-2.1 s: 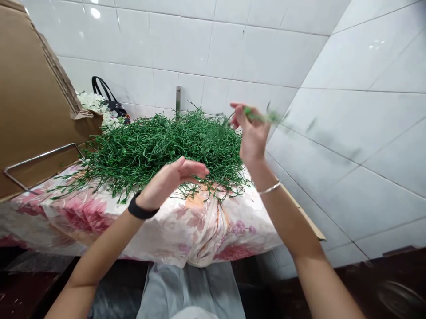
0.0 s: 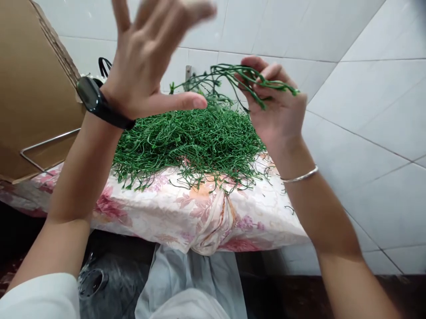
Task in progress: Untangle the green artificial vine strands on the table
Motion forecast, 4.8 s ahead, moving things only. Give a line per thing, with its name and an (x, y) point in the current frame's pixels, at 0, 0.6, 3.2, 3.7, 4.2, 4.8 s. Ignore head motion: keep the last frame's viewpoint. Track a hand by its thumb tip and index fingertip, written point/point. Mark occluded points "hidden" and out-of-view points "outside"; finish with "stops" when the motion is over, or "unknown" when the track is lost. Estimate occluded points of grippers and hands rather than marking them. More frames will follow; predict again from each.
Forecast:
green branched plastic vine sprig: (236, 80) (213, 161) (204, 172) (204, 172) (203, 173) (208, 170)
left hand: (202, 111)/(211, 49) (222, 152)/(217, 149) (218, 161)/(214, 159) (217, 162)/(214, 160) (217, 161)/(215, 160) (216, 157)/(214, 153)
right hand: (256, 85)/(263, 85) (237, 135)/(228, 149) unknown

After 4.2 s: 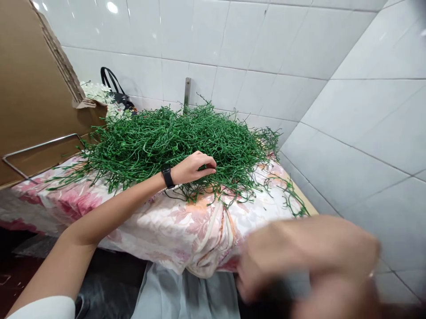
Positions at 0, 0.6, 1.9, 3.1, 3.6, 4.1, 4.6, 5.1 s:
green branched plastic vine sprig: (200, 183) (205, 180) (207, 181) (206, 185) (203, 186) (205, 177) (205, 176) (205, 180)
left hand: (215, 171)/(213, 170) (214, 166)/(212, 162) (218, 168)/(218, 164) (221, 171)/(218, 177) (218, 167)/(219, 174) (215, 158)/(218, 157) (216, 159)/(217, 156) (219, 166)/(221, 160)
right hand: (254, 275)/(238, 257) (220, 169)/(218, 167) (223, 169)/(220, 167) (226, 169)/(224, 165) (244, 157)/(253, 150) (234, 160)/(230, 152) (226, 171)/(223, 165) (220, 173)/(222, 171)

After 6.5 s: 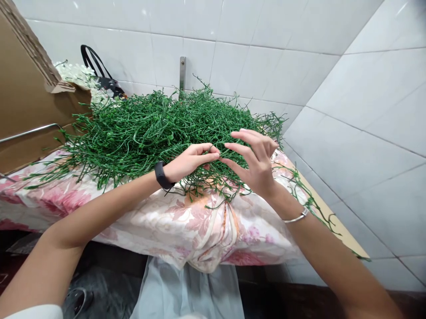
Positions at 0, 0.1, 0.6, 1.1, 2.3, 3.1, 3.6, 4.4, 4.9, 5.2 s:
green branched plastic vine sprig: (204, 174) (204, 174) (206, 177) (203, 183) (200, 173) (204, 184) (203, 180) (203, 181) (205, 186) (208, 186)
left hand: (222, 156)/(220, 159) (222, 157)/(219, 160) (221, 162)/(223, 165) (220, 168)/(220, 169) (219, 155)/(215, 141) (221, 165)/(220, 169) (217, 167)/(226, 139) (219, 169)/(223, 165) (224, 171)/(223, 169) (224, 166)/(220, 166)
right hand: (226, 160)/(225, 147) (225, 162)/(223, 148) (231, 162)/(223, 153) (284, 123)/(295, 109) (234, 152)/(231, 151) (257, 136)/(251, 137) (252, 139)/(249, 130) (234, 155)/(230, 159) (235, 155)/(230, 159) (238, 151)/(234, 156)

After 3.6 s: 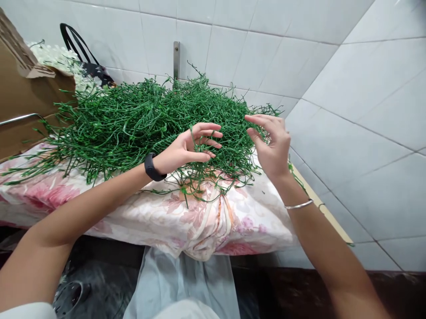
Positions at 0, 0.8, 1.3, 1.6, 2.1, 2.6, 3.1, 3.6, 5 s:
green branched plastic vine sprig: (198, 172) (199, 173) (201, 178) (203, 179) (201, 178) (200, 171) (206, 169) (205, 180) (205, 182)
left hand: (213, 158)/(222, 130) (214, 160)/(219, 157) (220, 163)/(219, 161) (220, 157)/(216, 158) (219, 156)/(215, 158) (208, 146)/(208, 146) (215, 155)/(221, 127) (218, 163)/(227, 140) (216, 162)/(212, 162)
right hand: (248, 130)/(245, 120) (230, 146)/(226, 150) (231, 146)/(226, 150) (234, 143)/(230, 147) (234, 140)/(235, 151) (274, 122)/(272, 123) (245, 135)/(239, 130) (221, 155)/(221, 155) (226, 151)/(225, 155)

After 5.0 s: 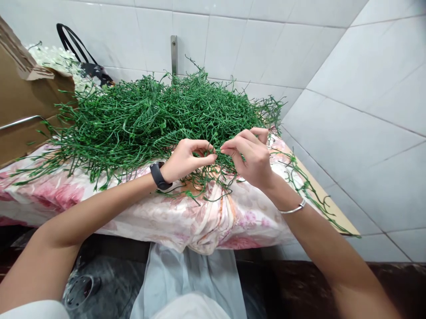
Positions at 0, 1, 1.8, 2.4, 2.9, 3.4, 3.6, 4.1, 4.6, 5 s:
left hand: (217, 157)/(213, 157) (216, 157)/(212, 160) (217, 152)/(218, 149) (215, 149)/(222, 139) (217, 159)/(217, 149) (217, 158)/(213, 155) (217, 155)/(214, 156) (216, 147)/(216, 156) (218, 152)/(210, 165) (214, 152)/(207, 162)
right hand: (227, 145)/(226, 150) (227, 144)/(241, 137) (242, 132)/(246, 117) (226, 154)/(220, 143) (228, 147)/(227, 144) (231, 145)/(229, 141) (225, 150)/(223, 140) (226, 149)/(228, 140) (228, 147)/(239, 136) (274, 120)/(295, 116)

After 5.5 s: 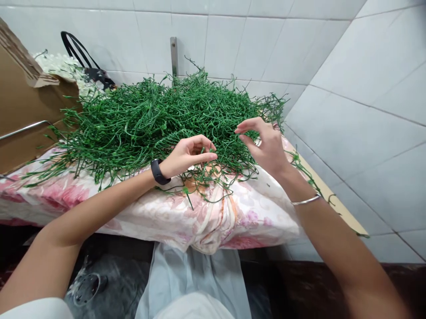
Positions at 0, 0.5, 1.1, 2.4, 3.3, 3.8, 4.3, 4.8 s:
green branched plastic vine sprig: (202, 175) (205, 175) (207, 171) (213, 158) (214, 159) (216, 163) (214, 164) (213, 154)
left hand: (218, 158)/(211, 152) (214, 144)/(224, 155) (217, 157)/(222, 145) (215, 152)/(206, 152) (209, 140)/(201, 146) (212, 151)/(211, 149) (210, 147)/(208, 151) (205, 133)/(200, 139)
right hand: (242, 136)/(239, 129) (220, 156)/(216, 147) (228, 152)/(225, 144) (226, 147)/(241, 126) (228, 148)/(241, 125) (224, 152)/(239, 129) (217, 156)/(230, 129) (231, 138)/(249, 115)

